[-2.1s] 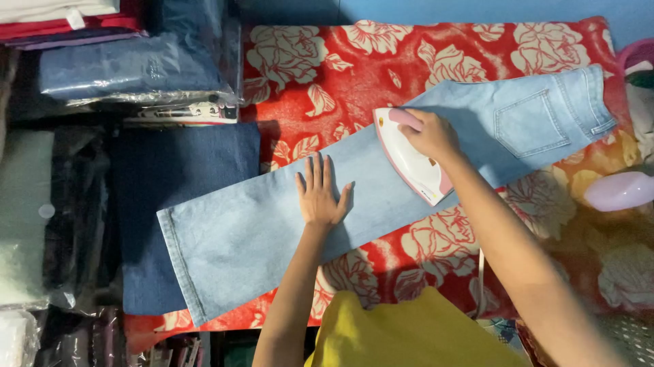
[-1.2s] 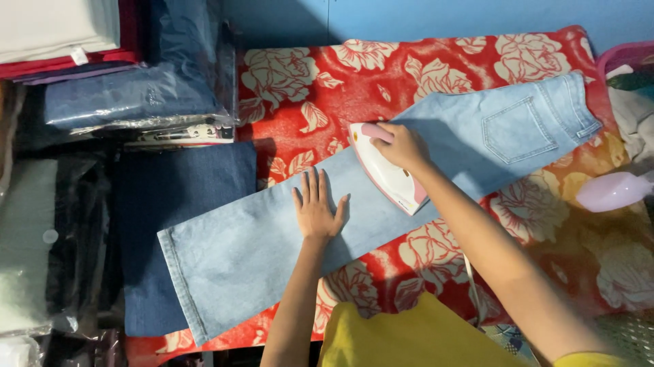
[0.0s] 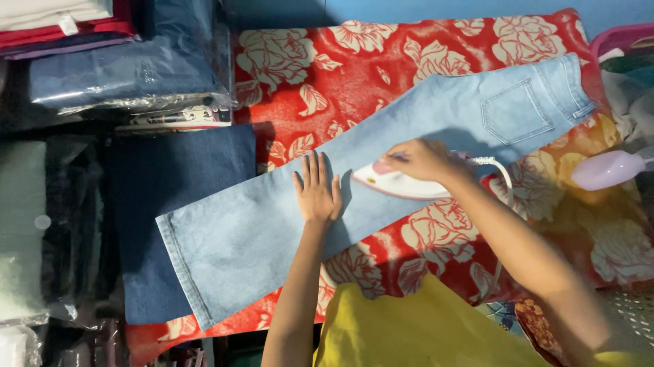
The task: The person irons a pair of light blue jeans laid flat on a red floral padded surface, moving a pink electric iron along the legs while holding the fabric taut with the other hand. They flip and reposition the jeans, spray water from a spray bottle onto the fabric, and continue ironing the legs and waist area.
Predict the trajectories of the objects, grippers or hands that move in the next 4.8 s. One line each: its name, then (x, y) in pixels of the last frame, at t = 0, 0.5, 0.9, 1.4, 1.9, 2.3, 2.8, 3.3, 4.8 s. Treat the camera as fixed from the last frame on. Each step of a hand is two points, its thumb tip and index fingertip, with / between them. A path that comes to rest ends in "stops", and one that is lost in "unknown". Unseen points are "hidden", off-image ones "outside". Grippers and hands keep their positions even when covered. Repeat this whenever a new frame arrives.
pink and white electric iron: (407, 177) (408, 195) (398, 189) (387, 189) (412, 191) (419, 189) (443, 171) (440, 167) (406, 139)
left hand: (337, 176)/(321, 154) (332, 181)/(319, 159) (329, 191)/(315, 169) (321, 189)/(314, 170) (330, 191)/(314, 169) (327, 190)/(314, 169) (356, 184)/(334, 162) (387, 181)/(362, 157) (387, 181)/(362, 156)
right hand: (387, 160)/(385, 156) (383, 202)/(378, 191) (371, 187)/(373, 179) (364, 196)/(364, 186) (388, 200)/(388, 191) (395, 192)/(395, 183) (423, 136)/(435, 143) (417, 157)/(425, 142) (383, 115)/(399, 108)

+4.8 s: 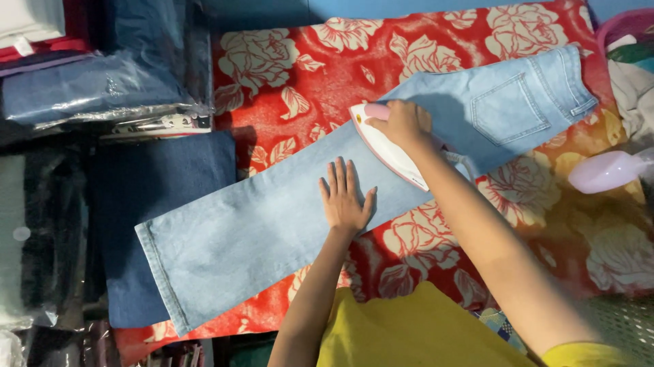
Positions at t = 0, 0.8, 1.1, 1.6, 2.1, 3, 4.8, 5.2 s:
pink and white electric iron: (394, 145) (393, 158) (392, 155) (438, 177) (461, 196) (504, 225) (513, 237) (476, 184)
light blue jeans: (366, 181) (366, 181) (366, 181) (366, 181) (366, 181) (366, 181) (254, 232) (250, 241)
left hand: (375, 189)/(349, 163) (375, 190)/(349, 163) (376, 189)/(349, 163) (372, 188)/(349, 164) (372, 191)/(348, 166) (262, 215)/(217, 209) outside (304, 225)/(268, 206)
right hand: (369, 121)/(387, 112) (366, 151)/(376, 133) (361, 148)/(374, 130) (411, 159)/(429, 142) (434, 178)/(454, 157) (486, 195)/(514, 199) (508, 196)/(522, 202) (464, 160)/(478, 151)

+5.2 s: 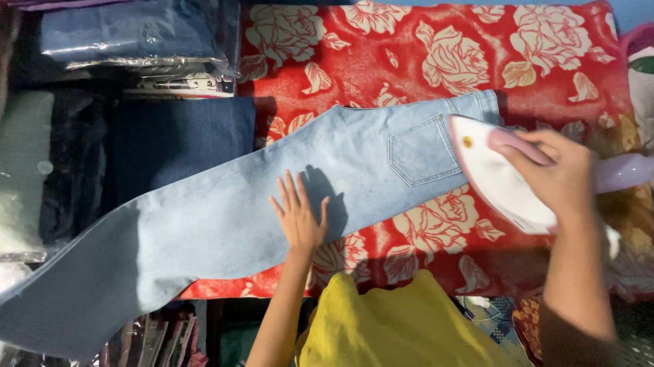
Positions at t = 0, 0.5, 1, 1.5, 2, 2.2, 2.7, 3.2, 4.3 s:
pink and white electric iron: (506, 175) (371, 152) (378, 150) (343, 153) (339, 153) (338, 162) (339, 165) (349, 168) (415, 162)
left hand: (326, 197)/(294, 172) (339, 192)/(307, 167) (327, 182)/(297, 160) (326, 180)/(295, 159) (322, 179)/(290, 160) (317, 178)/(288, 160) (314, 179)/(286, 160) (309, 182)/(292, 162) (336, 187)/(312, 160)
right hand: (498, 150)/(513, 143) (347, 145)/(352, 133) (351, 141)/(360, 130) (317, 135)/(328, 126) (312, 139)/(323, 131) (310, 144)/(320, 135) (312, 151)/(322, 140) (321, 157)/(332, 146) (388, 139)/(399, 132)

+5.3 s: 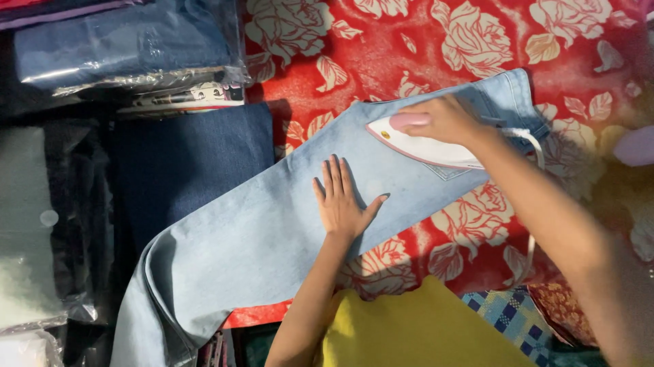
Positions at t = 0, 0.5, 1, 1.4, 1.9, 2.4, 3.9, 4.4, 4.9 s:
pink and white electric iron: (429, 141) (438, 150) (439, 159) (442, 177) (452, 192) (407, 183) (413, 173) (405, 177) (399, 174)
left hand: (387, 198)/(343, 162) (390, 200)/(344, 161) (377, 189)/(345, 161) (368, 190)/(345, 163) (367, 189)/(346, 163) (345, 187)/(329, 164) (346, 186)/(326, 165) stops
right hand: (409, 129)/(404, 106) (411, 133)/(409, 115) (412, 155)/(405, 136) (421, 181)/(408, 161) (428, 201)/(416, 179) (390, 146)/(392, 129) (397, 139)/(399, 123) (398, 135)/(400, 119) (388, 132)/(391, 120)

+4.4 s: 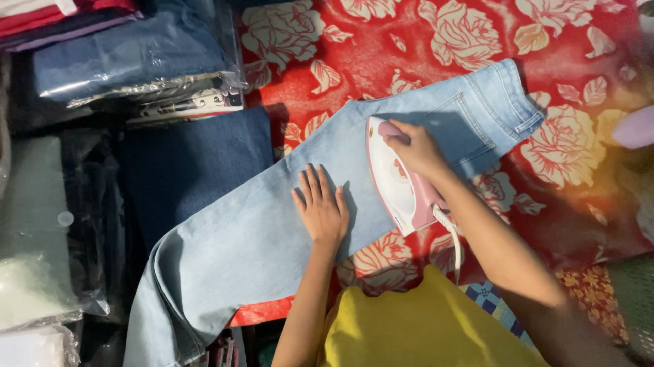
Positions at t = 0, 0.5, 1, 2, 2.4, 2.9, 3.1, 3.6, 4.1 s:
pink and white electric iron: (400, 175) (392, 171) (393, 181) (437, 154) (441, 151) (487, 166) (500, 182) (601, 208) outside
light blue jeans: (296, 214) (296, 214) (296, 214) (296, 214) (296, 214) (296, 214) (296, 214) (296, 214) (372, 170)
left hand: (340, 187)/(319, 167) (340, 188)/(319, 168) (342, 188)/(319, 166) (340, 189)/(318, 167) (340, 189)/(318, 168) (341, 191)/(317, 169) (358, 191)/(331, 166) (407, 189)/(384, 160) (498, 156)/(496, 121)
right hand: (391, 134)/(393, 118) (381, 131)/(384, 120) (377, 139)/(379, 126) (413, 121)/(412, 107) (420, 110)/(422, 98) (455, 138)/(455, 118) (468, 145)/(467, 126) (542, 177)/(543, 153) (593, 150)/(618, 137)

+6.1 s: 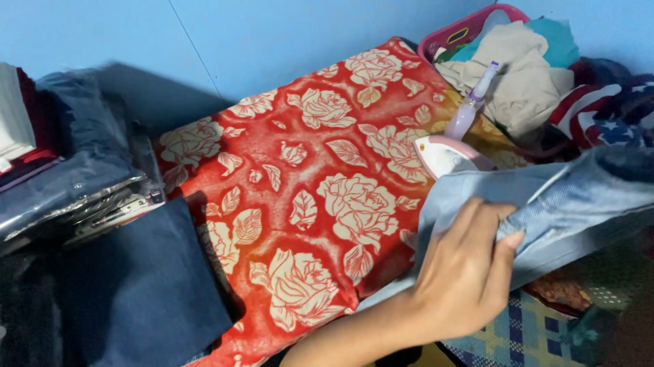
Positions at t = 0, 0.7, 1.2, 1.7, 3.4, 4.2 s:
light blue jeans: (521, 216) (491, 299) (429, 294) (527, 262) (365, 143) (348, 197)
left hand: (503, 230)/(507, 217) (379, 276)/(392, 262) (403, 214)/(384, 196) (511, 241)/(483, 240) (304, 241)/(303, 238) (279, 262)/(281, 249)

